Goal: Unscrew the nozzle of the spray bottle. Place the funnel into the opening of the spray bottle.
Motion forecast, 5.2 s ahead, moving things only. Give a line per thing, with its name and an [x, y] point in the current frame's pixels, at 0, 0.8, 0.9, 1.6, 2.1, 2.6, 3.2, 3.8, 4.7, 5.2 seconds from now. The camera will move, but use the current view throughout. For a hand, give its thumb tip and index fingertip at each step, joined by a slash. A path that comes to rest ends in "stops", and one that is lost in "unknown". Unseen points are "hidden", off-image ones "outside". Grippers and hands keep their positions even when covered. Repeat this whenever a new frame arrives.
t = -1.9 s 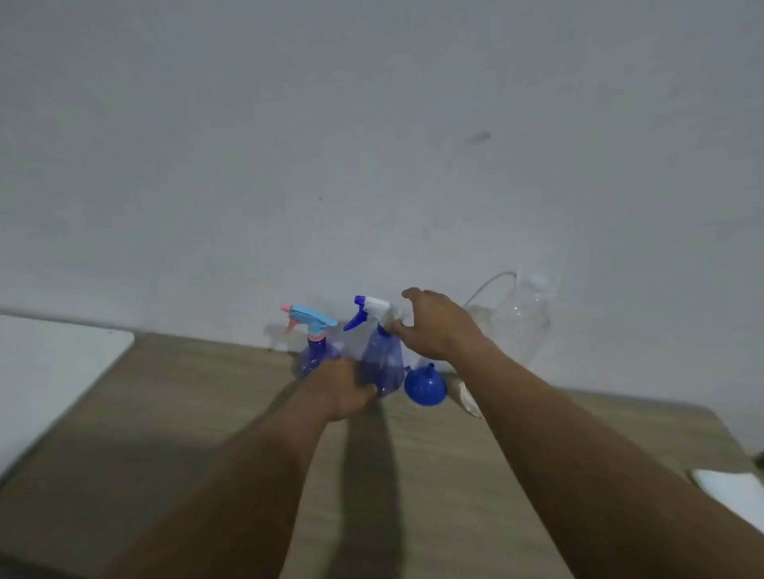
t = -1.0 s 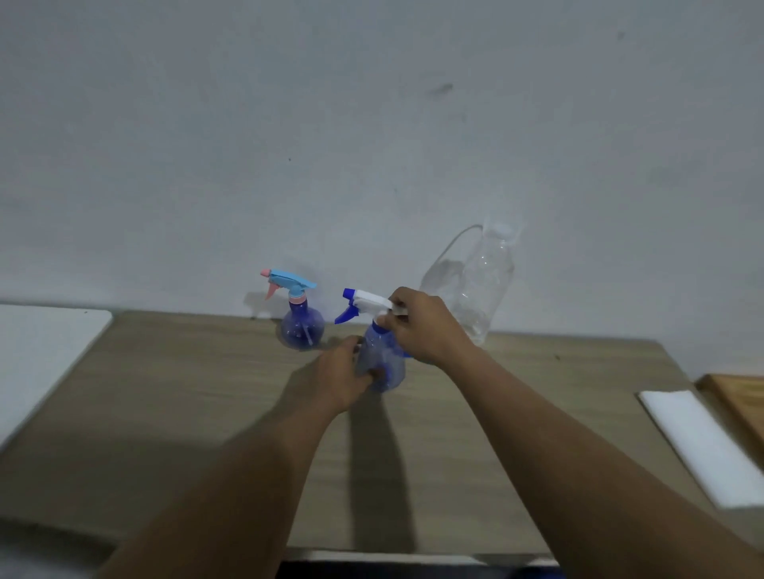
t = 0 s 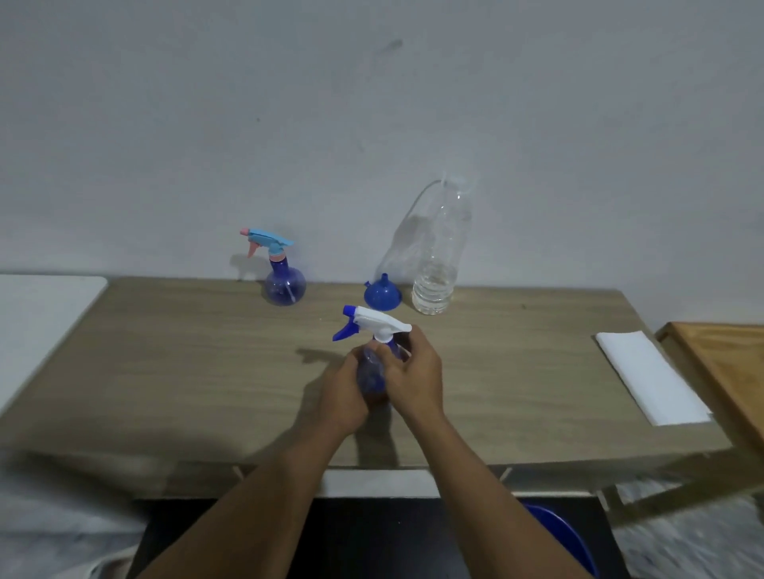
translucent blue spray bottle body: [374, 372] [374, 376] [370, 372] [368, 370] [376, 378] [372, 376] [368, 371] [375, 372] [351, 358] [350, 357]
white and blue spray nozzle: [375, 322] [375, 334] [379, 332] [381, 329] [373, 332] [372, 327] [377, 325] [379, 269] [414, 298] [401, 350]
left hand: [387, 391]/[374, 354] [369, 385]/[366, 371] [390, 388]/[381, 364] [388, 396]/[370, 352] [376, 384]/[366, 361] [378, 378]/[372, 360] [375, 390]/[368, 351] [379, 393]/[367, 354] [358, 384]/[338, 343] [362, 378]/[339, 339]
right hand: [374, 347]/[383, 330] [369, 348]/[384, 333] [377, 351]/[377, 340] [379, 348]/[379, 334] [385, 339]/[380, 304] [381, 339]/[377, 303] [372, 348]/[378, 330] [378, 298]/[398, 255] [429, 315]/[427, 290] [421, 359]/[417, 349]

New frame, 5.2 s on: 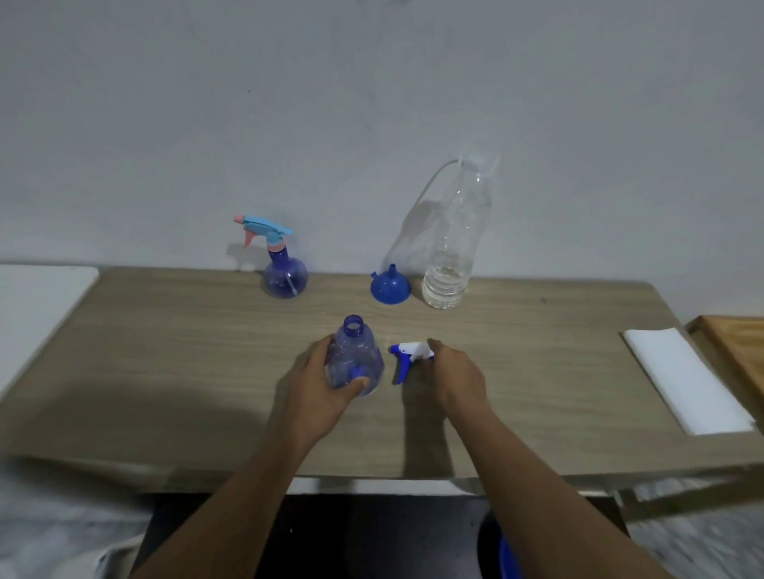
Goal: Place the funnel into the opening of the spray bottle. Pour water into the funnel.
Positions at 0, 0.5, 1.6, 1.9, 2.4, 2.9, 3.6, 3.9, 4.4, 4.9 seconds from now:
blue funnel: [390, 286] [390, 286] [373, 294] [380, 286] [367, 280] [338, 298] [342, 304] stops
left hand: [368, 382]/[343, 338] [370, 378]/[337, 334] [362, 376]/[337, 332] [363, 376]/[338, 335] [362, 378]/[335, 335] [363, 379]/[336, 338] [356, 379]/[337, 339] [364, 400]/[337, 382] [471, 288]/[430, 252] [475, 257]/[448, 233]
right hand: [433, 359]/[428, 348] [436, 357]/[439, 348] [382, 307]/[381, 279] [373, 295]/[390, 270] [363, 273]/[379, 233] [339, 328]/[358, 274] [328, 338]/[365, 269] [380, 286]/[400, 250] [464, 205]/[489, 152] [469, 219]/[490, 155]

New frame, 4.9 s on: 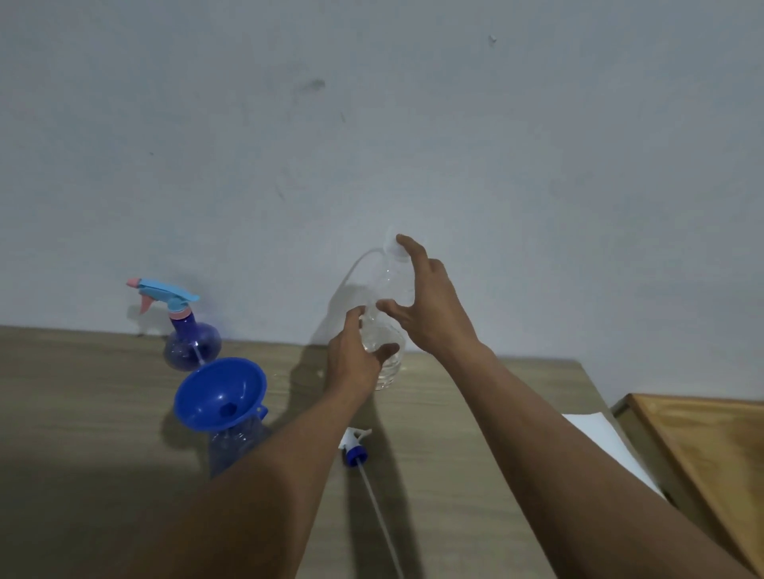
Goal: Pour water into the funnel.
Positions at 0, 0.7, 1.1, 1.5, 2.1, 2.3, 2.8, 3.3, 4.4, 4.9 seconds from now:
clear plastic water bottle: [389, 313] [448, 425] [452, 432] [447, 419] [442, 412] [442, 411] [444, 410] [443, 403] [436, 397] [439, 411]
white bottle cap: [398, 247] [475, 349] [478, 347] [479, 344] [469, 335] [464, 333] [468, 331] [476, 317] [441, 513] [440, 514]
left hand: [395, 336]/[369, 308] [454, 465]/[416, 409] [483, 460]/[430, 384] [483, 445]/[436, 386] [467, 437]/[428, 380] [464, 436]/[427, 381] [466, 433]/[421, 375] [466, 433]/[423, 375] [455, 422]/[412, 361] [361, 452]/[344, 447]
right hand: [382, 299]/[402, 237] [440, 415]/[476, 332] [464, 364]/[489, 350] [464, 346]/[479, 338] [459, 342]/[476, 333] [465, 338]/[464, 330] [460, 336]/[467, 320] [470, 325]/[466, 302] [440, 522]/[440, 496] [410, 423]/[494, 354]

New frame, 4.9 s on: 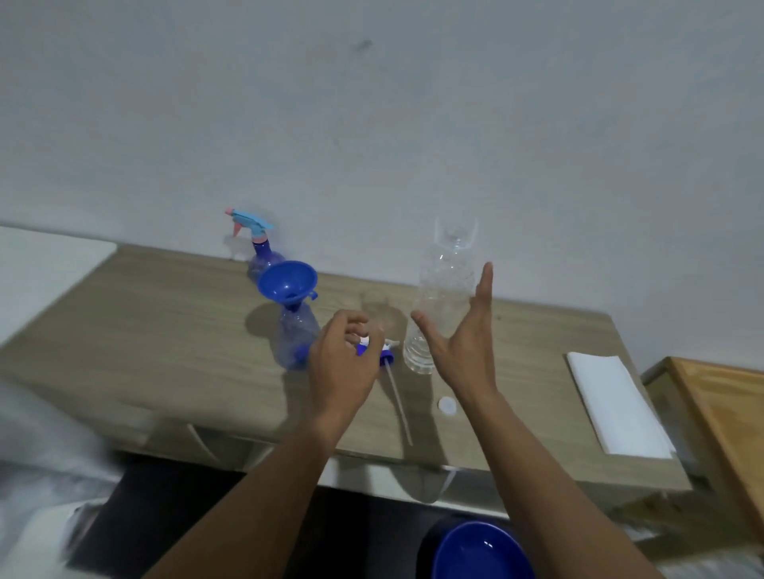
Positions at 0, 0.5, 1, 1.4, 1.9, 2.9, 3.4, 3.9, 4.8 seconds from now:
clear plastic water bottle: [441, 304] [429, 294] [397, 260] [388, 270] [389, 289] [408, 283] [407, 275] [414, 273] [377, 288]
left hand: [379, 326]/[367, 320] [315, 292]/[245, 262] [311, 288]/[268, 252] [308, 294]/[282, 268] [308, 293]/[284, 269] [302, 292]/[278, 264] stops
right hand: [416, 310]/[490, 265] [418, 292]/[466, 244] [386, 246]/[395, 164] [370, 259]/[329, 179] [359, 279]/[305, 215] [370, 279]/[303, 227] [370, 276]/[294, 221] [378, 274]/[300, 220] [369, 281]/[362, 203]

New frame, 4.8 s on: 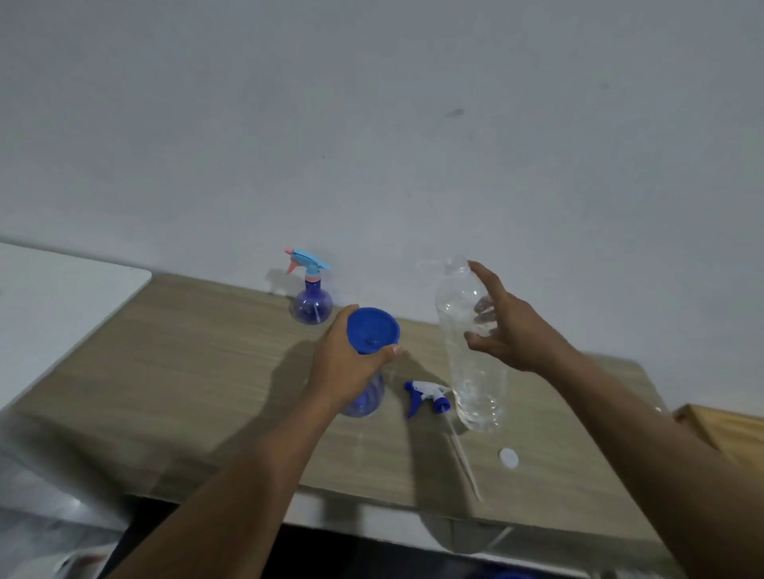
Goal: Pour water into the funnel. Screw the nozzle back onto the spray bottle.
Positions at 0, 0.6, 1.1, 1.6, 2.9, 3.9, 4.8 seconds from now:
white and blue spray nozzle: [427, 393] [427, 393] [427, 393] [427, 393] [427, 393] [427, 393] [431, 341]
blue funnel: [372, 331] [375, 331] [376, 332] [372, 331] [389, 318] [409, 353] [403, 355]
clear plastic water bottle: [472, 345] [506, 337] [511, 328] stops
left hand: [401, 346]/[367, 312] [401, 348]/[370, 314] [402, 346]/[368, 312] [401, 359]/[354, 302] [374, 376]/[368, 350] stops
right hand: [462, 337]/[466, 263] [501, 332]/[548, 284] [498, 328]/[574, 286] [451, 291]/[491, 254] [383, 343]/[388, 300] [405, 364]/[430, 339] [434, 355]/[437, 338]

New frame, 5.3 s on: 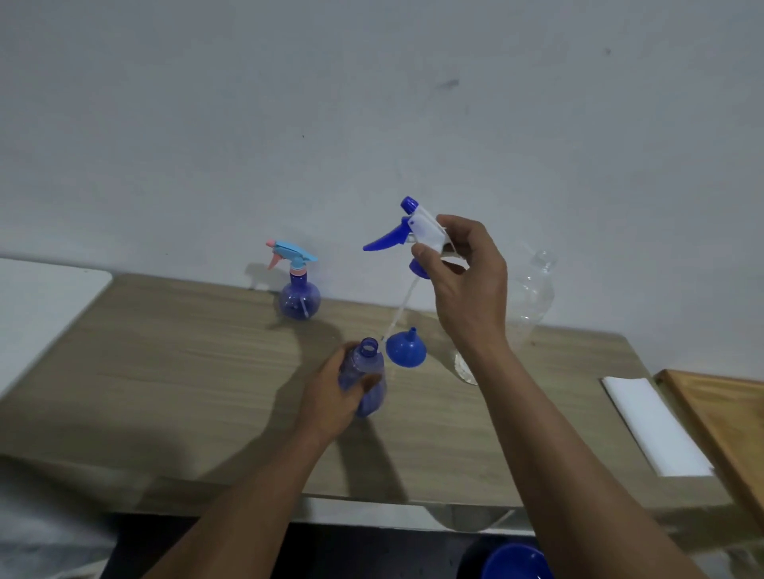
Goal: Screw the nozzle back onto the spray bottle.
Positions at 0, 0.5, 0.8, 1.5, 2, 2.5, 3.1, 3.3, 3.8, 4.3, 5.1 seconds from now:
white and blue spray nozzle: [421, 228] [406, 217] [368, 307] [357, 323] [359, 327] [370, 316] [365, 317] [361, 321] [368, 318] [377, 322] [378, 324]
right hand: [422, 247]/[439, 223] [404, 234]/[421, 209] [367, 321]/[376, 302] [368, 346]/[355, 308] [370, 345]/[369, 332] [371, 348]/[370, 340] [375, 345]/[375, 335] [373, 347]/[370, 338] [366, 348]/[368, 339] [362, 346]/[370, 341] [358, 348]/[374, 339]

